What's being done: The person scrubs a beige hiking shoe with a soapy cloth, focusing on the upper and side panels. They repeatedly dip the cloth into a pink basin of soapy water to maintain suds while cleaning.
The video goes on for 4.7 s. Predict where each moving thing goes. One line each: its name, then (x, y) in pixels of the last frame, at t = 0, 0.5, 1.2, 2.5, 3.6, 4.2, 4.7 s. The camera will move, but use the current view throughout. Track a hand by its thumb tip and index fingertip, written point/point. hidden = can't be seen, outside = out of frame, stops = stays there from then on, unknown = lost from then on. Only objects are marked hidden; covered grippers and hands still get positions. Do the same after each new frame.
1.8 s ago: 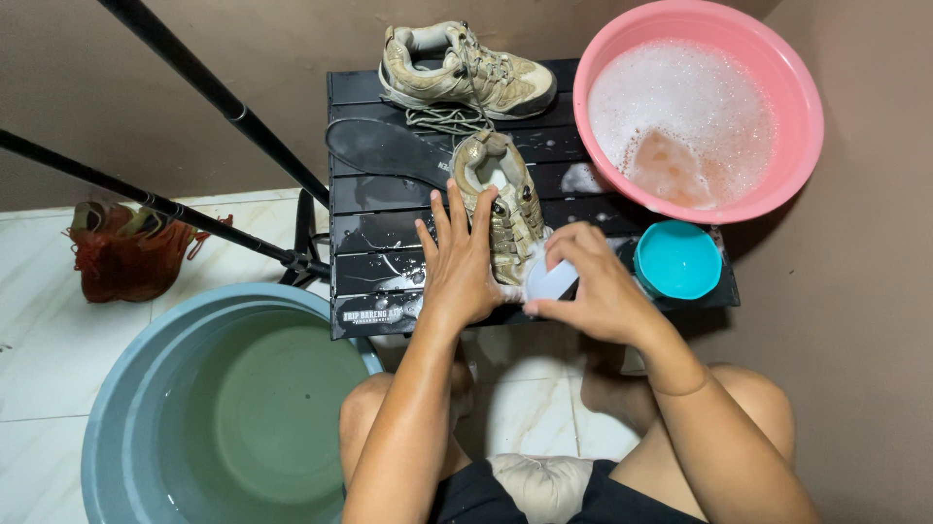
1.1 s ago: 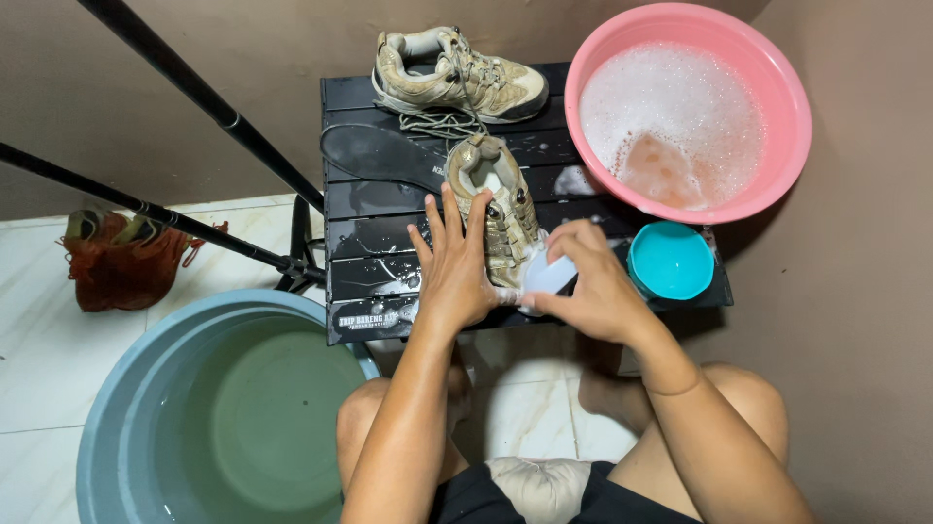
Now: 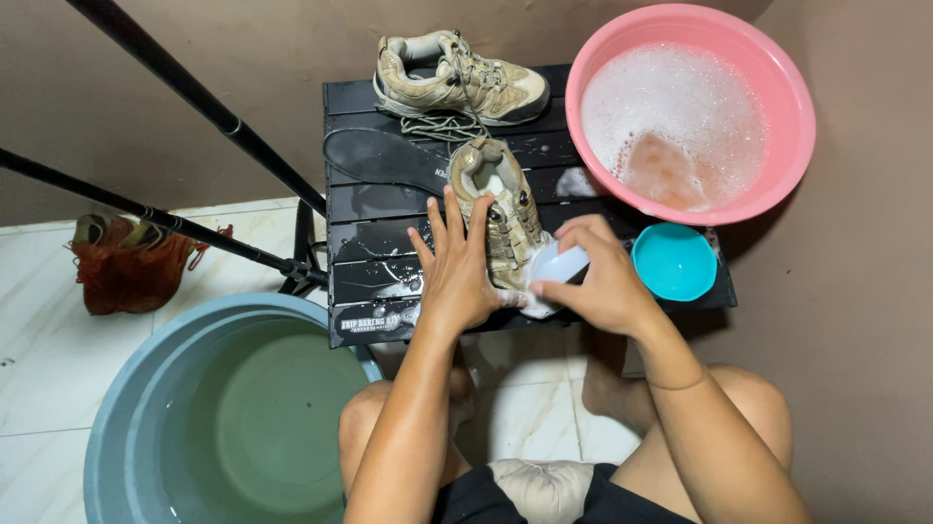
beige hiking shoe: (501, 223) (500, 223) (502, 223) (507, 223) (482, 267) (484, 262) (486, 260)
pale blue scrub brush: (558, 263) (549, 275) (548, 275) (568, 247) (567, 233) (545, 259) (547, 266)
left hand: (529, 309)/(489, 196) (529, 308)/(490, 195) (531, 308)/(491, 195) (532, 291)/(492, 194) (500, 273)/(470, 260) (499, 280)/(482, 231) (498, 280)/(481, 228)
right hand: (537, 290)/(563, 258) (530, 305)/(548, 270) (528, 304)/(548, 273) (548, 270)/(573, 245) (542, 250)/(571, 218) (523, 277)/(546, 247) (530, 294)/(553, 260)

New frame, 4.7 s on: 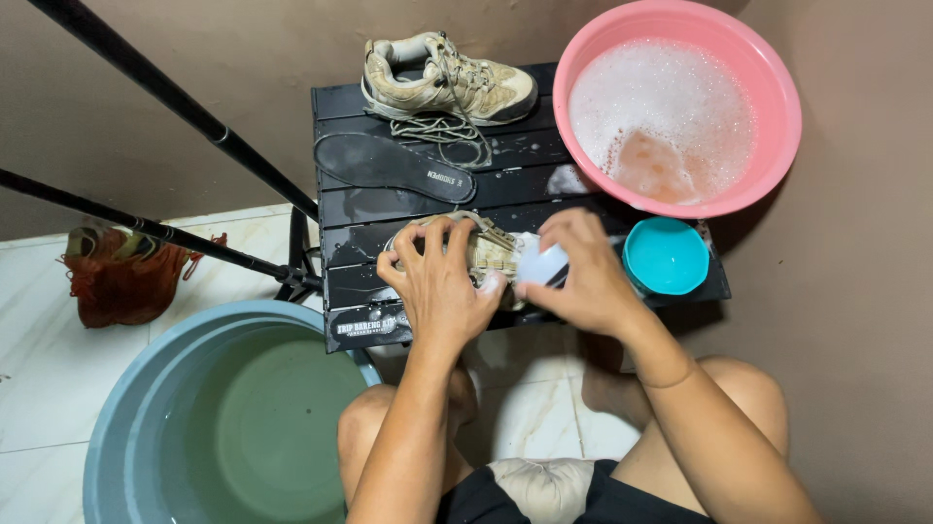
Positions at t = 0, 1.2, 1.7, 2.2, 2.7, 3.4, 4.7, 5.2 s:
pale blue scrub brush: (541, 263) (539, 265) (537, 272) (537, 271) (535, 278) (558, 242) (545, 265) (536, 271)
right hand: (524, 292)/(546, 257) (526, 297)/(542, 261) (527, 303)/(541, 266) (525, 302)/(540, 269) (525, 309)/(537, 276) (539, 262)/(567, 238) (529, 295)/(548, 262) (521, 301)/(536, 268)

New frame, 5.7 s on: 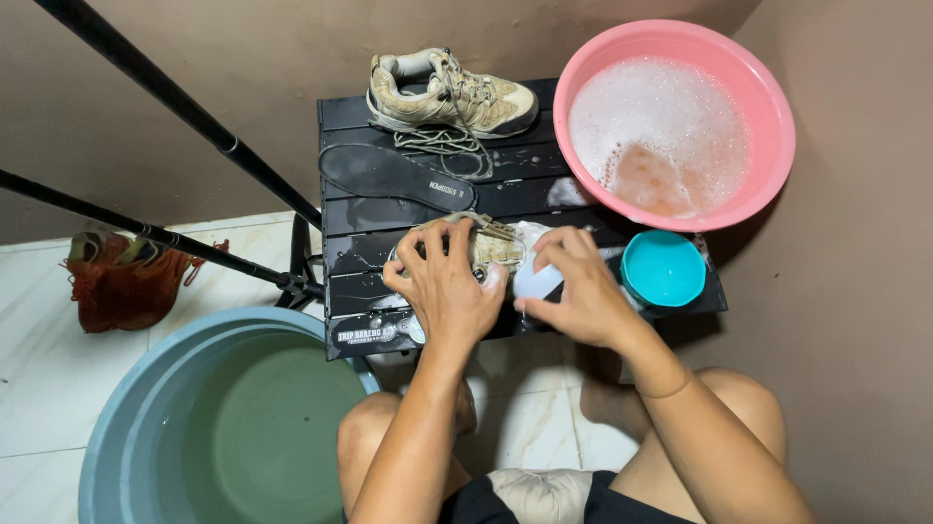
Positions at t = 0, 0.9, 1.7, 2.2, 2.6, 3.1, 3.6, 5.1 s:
pale blue scrub brush: (536, 278) (566, 244) (608, 200) (547, 257) (557, 243) (557, 244) (546, 257) (543, 254)
right hand: (524, 306)/(540, 276) (546, 267)/(572, 242) (588, 221)/(621, 194) (535, 280)/(554, 252) (542, 264)/(564, 238) (545, 265)/(562, 238) (538, 283)/(550, 253) (526, 275)/(543, 233)

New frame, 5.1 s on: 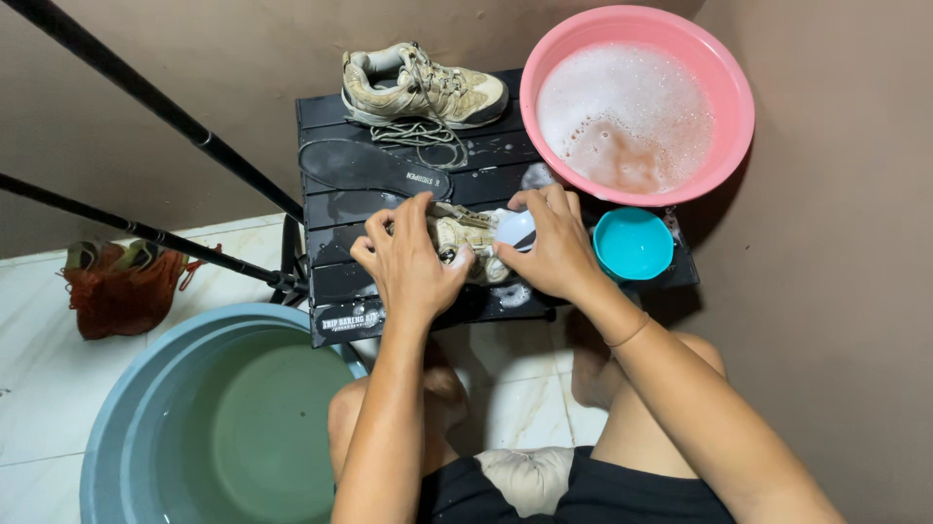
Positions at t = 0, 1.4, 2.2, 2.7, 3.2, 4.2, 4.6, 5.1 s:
beige hiking shoe: (452, 243) (457, 244) (457, 241) (457, 243) (457, 265) stops
pale blue scrub brush: (515, 229) (516, 238) (516, 237) (524, 231) (527, 254) (530, 245) (513, 263) (509, 274)
left hand: (467, 252)/(432, 197) (463, 249)/(441, 191) (460, 245)/(438, 181) (459, 246)/(438, 183) (464, 274)/(429, 214) (473, 288)/(453, 211) stops
right hand: (499, 250)/(514, 208) (502, 263)/(519, 228) (501, 266)/(517, 229) (509, 251)/(528, 219) (509, 279)/(522, 243) (511, 270)/(530, 239) (499, 296)/(510, 262) (501, 306)/(510, 273)

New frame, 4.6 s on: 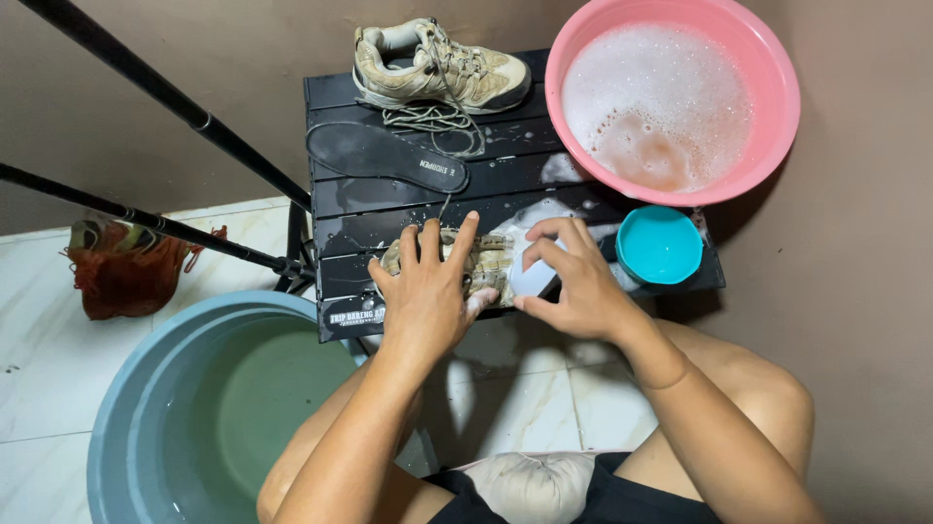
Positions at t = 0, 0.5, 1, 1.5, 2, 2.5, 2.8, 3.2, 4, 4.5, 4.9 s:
pale blue scrub brush: (532, 271) (527, 282) (527, 285) (555, 251) (555, 252) (561, 242) (540, 262) (535, 276) (553, 255) (553, 267) (569, 236)
right hand: (516, 304)/(529, 270) (517, 314)/(529, 281) (513, 319)/(516, 286) (535, 273)/(556, 243) (533, 271)/(564, 249) (539, 261)/(565, 240) (527, 279)/(547, 252) (521, 311)/(531, 275) (539, 275)/(553, 244) (532, 294)/(553, 261) (547, 256)/(573, 229)

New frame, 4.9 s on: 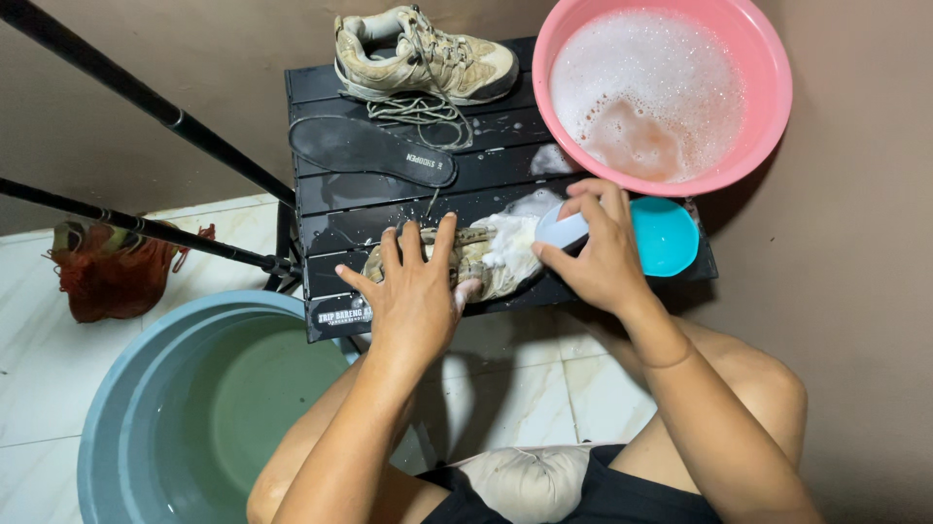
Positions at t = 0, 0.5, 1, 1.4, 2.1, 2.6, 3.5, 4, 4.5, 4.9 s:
pale blue scrub brush: (561, 229) (534, 246) (514, 277) (513, 266) (534, 238) (532, 239) (507, 284) (502, 288) (506, 284) (532, 236)
left hand: (467, 288)/(448, 219) (452, 283)/(426, 216) (458, 281)/(432, 216) (460, 290)/(444, 221) (462, 291)/(446, 223) (463, 292)/(447, 225) (465, 290)/(450, 226) (465, 293)/(451, 228) (465, 293)/(451, 227) (457, 305)/(452, 223)
right hand: (539, 249)/(565, 221) (512, 267)/(540, 242) (494, 309)/(517, 277) (498, 283)/(526, 261) (514, 254)/(543, 239) (512, 258)/(539, 238) (498, 318)/(508, 285) (495, 323)/(501, 290) (499, 316)/(503, 283) (514, 256)/(538, 236)

